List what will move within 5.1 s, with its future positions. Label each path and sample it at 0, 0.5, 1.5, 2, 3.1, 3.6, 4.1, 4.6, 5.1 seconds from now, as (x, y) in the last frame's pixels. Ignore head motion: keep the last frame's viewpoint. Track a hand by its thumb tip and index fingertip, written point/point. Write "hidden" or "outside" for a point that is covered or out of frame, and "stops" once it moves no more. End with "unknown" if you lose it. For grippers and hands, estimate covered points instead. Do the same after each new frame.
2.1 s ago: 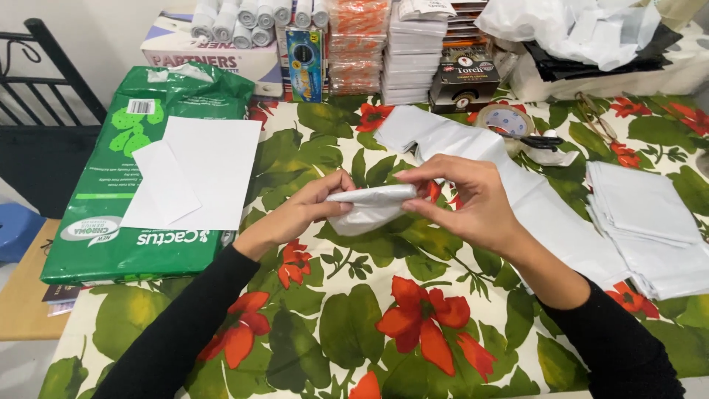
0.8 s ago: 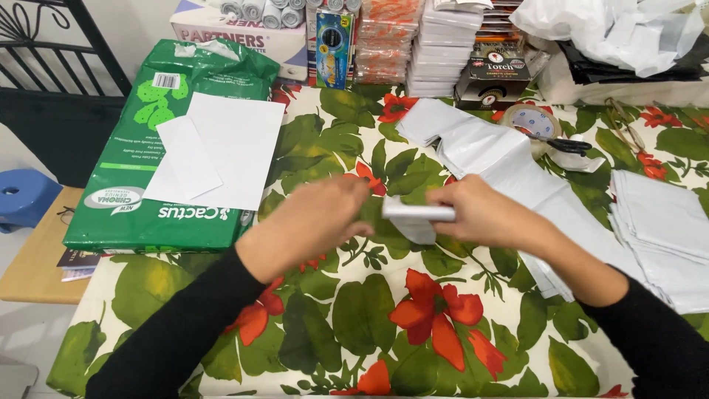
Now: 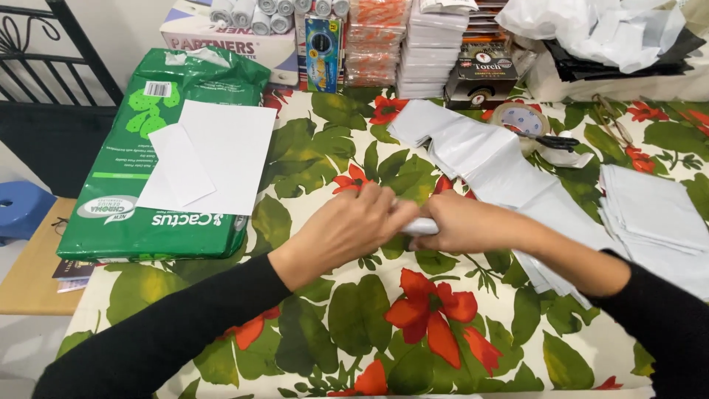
rolled white plastic bag: (412, 226) (403, 213) (412, 222) (416, 227) (407, 206) (404, 213) (396, 211) (388, 217) (392, 227)
left hand: (391, 216)/(387, 209) (399, 239)/(380, 223) (373, 214)/(373, 216) (385, 216)/(383, 216) (395, 219)/(381, 211) (388, 218)/(383, 205) (384, 217)/(374, 217) (379, 223)/(371, 223) (381, 235)/(367, 211)
right hand: (415, 246)/(435, 243) (428, 227)/(430, 224) (439, 231)/(434, 229) (431, 246)/(449, 248) (423, 214)/(421, 202) (418, 230)/(420, 217) (414, 221)/(417, 178) (393, 243)/(411, 210) (405, 267)/(412, 249)

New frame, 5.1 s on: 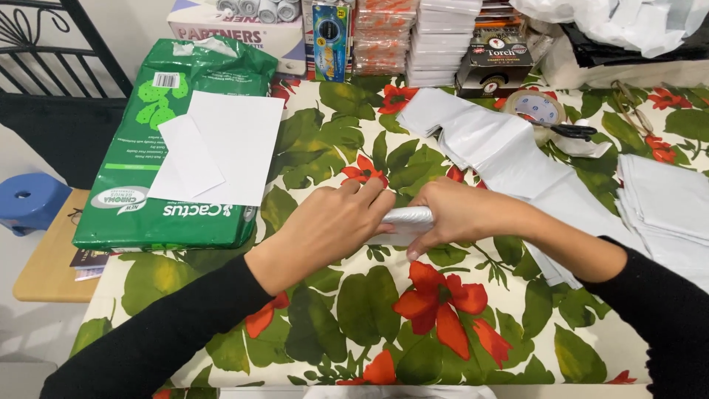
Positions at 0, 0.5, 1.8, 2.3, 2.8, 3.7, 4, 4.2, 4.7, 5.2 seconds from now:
rolled white plastic bag: (401, 218) (406, 201) (418, 209) (416, 213) (417, 210) (422, 212) (418, 213) (419, 212) (418, 209) (429, 200)
left hand: (390, 226)/(375, 202) (397, 210)/(377, 206) (382, 199)/(387, 194) (390, 215)/(387, 200) (395, 225)/(386, 212) (395, 207)/(381, 207) (389, 232)/(387, 226) (385, 213)/(384, 206) (385, 226)/(363, 219) (393, 216)/(372, 220)
right hand: (414, 258)/(420, 240) (409, 214)/(424, 189) (429, 223)/(434, 221) (439, 221)/(443, 218) (449, 215)/(449, 210) (444, 221)/(446, 226) (456, 192)/(446, 194) (452, 218)/(449, 214) (481, 191)/(496, 195) (455, 199)/(466, 140)

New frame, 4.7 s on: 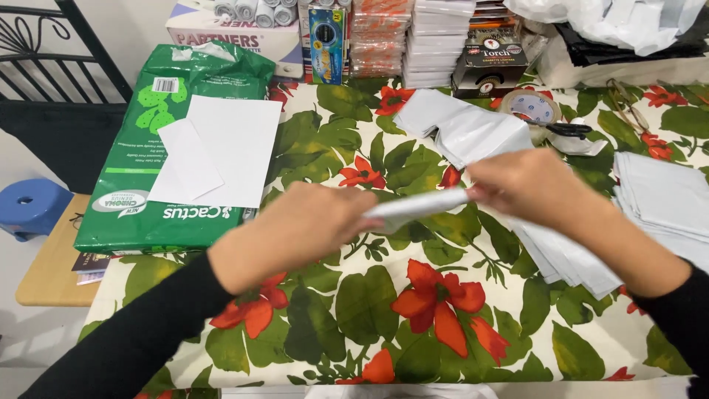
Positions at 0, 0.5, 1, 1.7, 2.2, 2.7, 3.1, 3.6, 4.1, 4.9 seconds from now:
rolled white plastic bag: (412, 207) (422, 197) (416, 192) (407, 221) (401, 232) (402, 236) (418, 233) (408, 228) (391, 201) (380, 190)
left hand: (379, 224)/(358, 218) (386, 214)/(367, 218) (399, 214)/(380, 234) (400, 232)/(383, 237) (387, 245)/(371, 233) (397, 252)/(375, 243) (399, 226)/(380, 235) (387, 229)/(375, 223) (378, 207)/(369, 212) (367, 195)/(359, 206)
right hand: (475, 189)/(490, 193) (447, 196)/(457, 138) (439, 172)/(460, 137) (431, 211)/(428, 199) (420, 237)/(424, 225) (420, 224)/(426, 218) (423, 244)/(417, 232) (412, 238)/(420, 236) (397, 205)/(408, 196) (397, 198)/(388, 178)

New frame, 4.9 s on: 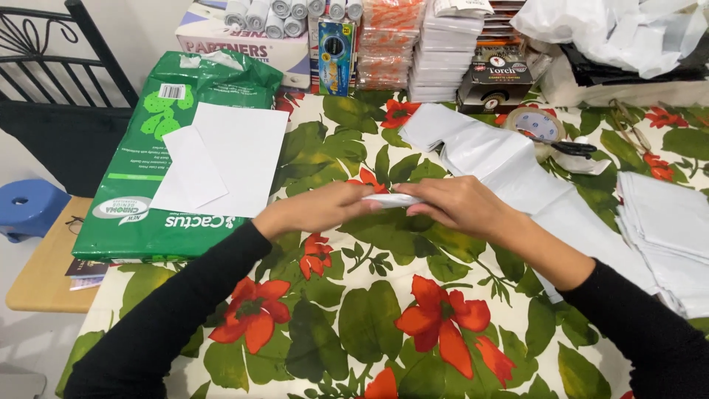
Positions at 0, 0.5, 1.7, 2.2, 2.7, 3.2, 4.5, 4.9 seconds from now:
rolled white plastic bag: (390, 201) (377, 193) (381, 197) (383, 206) (380, 216) (400, 183) (416, 213) (449, 206)
left hand: (377, 205)/(369, 215) (374, 180)/(374, 165) (398, 184)/(396, 177) (396, 183)/(396, 161) (382, 188)/(380, 186) (374, 166)/(374, 164) (396, 202)/(396, 193) (427, 199)/(429, 188)
right hand: (407, 209)/(398, 188) (379, 215)/(376, 210) (374, 218)/(382, 213) (375, 233)/(373, 230) (385, 245)/(377, 242) (413, 185)/(408, 175) (427, 211)/(410, 176) (460, 219)/(450, 202)

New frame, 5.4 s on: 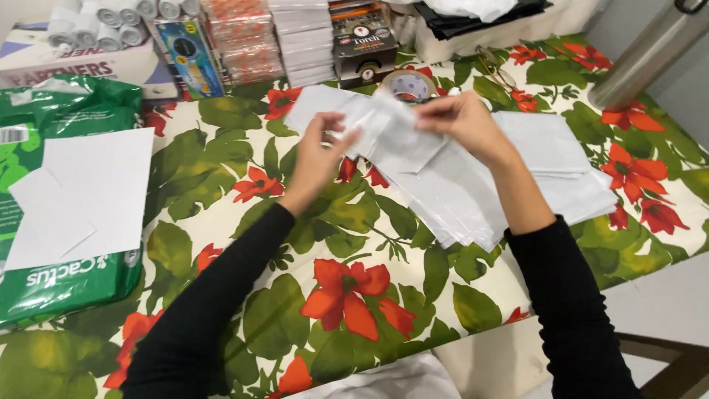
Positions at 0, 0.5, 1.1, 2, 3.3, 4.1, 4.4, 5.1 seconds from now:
rolled white plastic bag: (401, 111) (435, 81) (409, 108) (260, 197) (264, 206) stops
flat folded white plastic bag strip: (390, 133) (382, 141) (280, 129) (248, 152) (259, 156) (253, 157) stops
left hand: (358, 130)/(341, 118) (405, 152)/(403, 153) (216, 66)/(210, 77) (239, 199)/(239, 177) (233, 199)/(241, 182) (248, 228)/(248, 219) (249, 226)/(246, 226) (248, 219)/(242, 220)
right hand: (412, 130)/(410, 114) (439, 95)/(440, 82) (416, 120)/(413, 107) (283, 199)/(276, 187) (272, 208)/(266, 199) (270, 209)/(263, 201) (271, 209)/(264, 200) (273, 211)/(270, 202)

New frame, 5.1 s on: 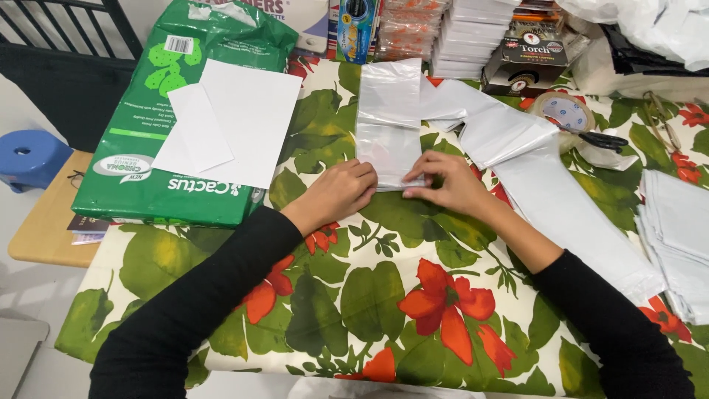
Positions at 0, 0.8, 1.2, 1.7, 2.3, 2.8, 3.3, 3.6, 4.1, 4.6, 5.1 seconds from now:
left hand: (373, 190)/(367, 189) (368, 183)/(373, 178) (365, 181)/(375, 184) (365, 182)/(374, 182) (366, 181)/(368, 179) (367, 176)/(367, 174) (361, 181)/(379, 182) (366, 189)/(376, 183) (360, 181)/(374, 178) (366, 176)/(365, 165) (367, 173)/(370, 173)
right hand: (405, 193)/(405, 182) (411, 184)/(409, 178) (413, 183)/(411, 173) (416, 190)/(415, 184) (418, 187)/(416, 186) (422, 180)/(424, 175) (422, 180)/(424, 175) (417, 181)/(411, 178) (414, 183)/(412, 181) (419, 178)/(417, 167) (422, 174)/(429, 168)

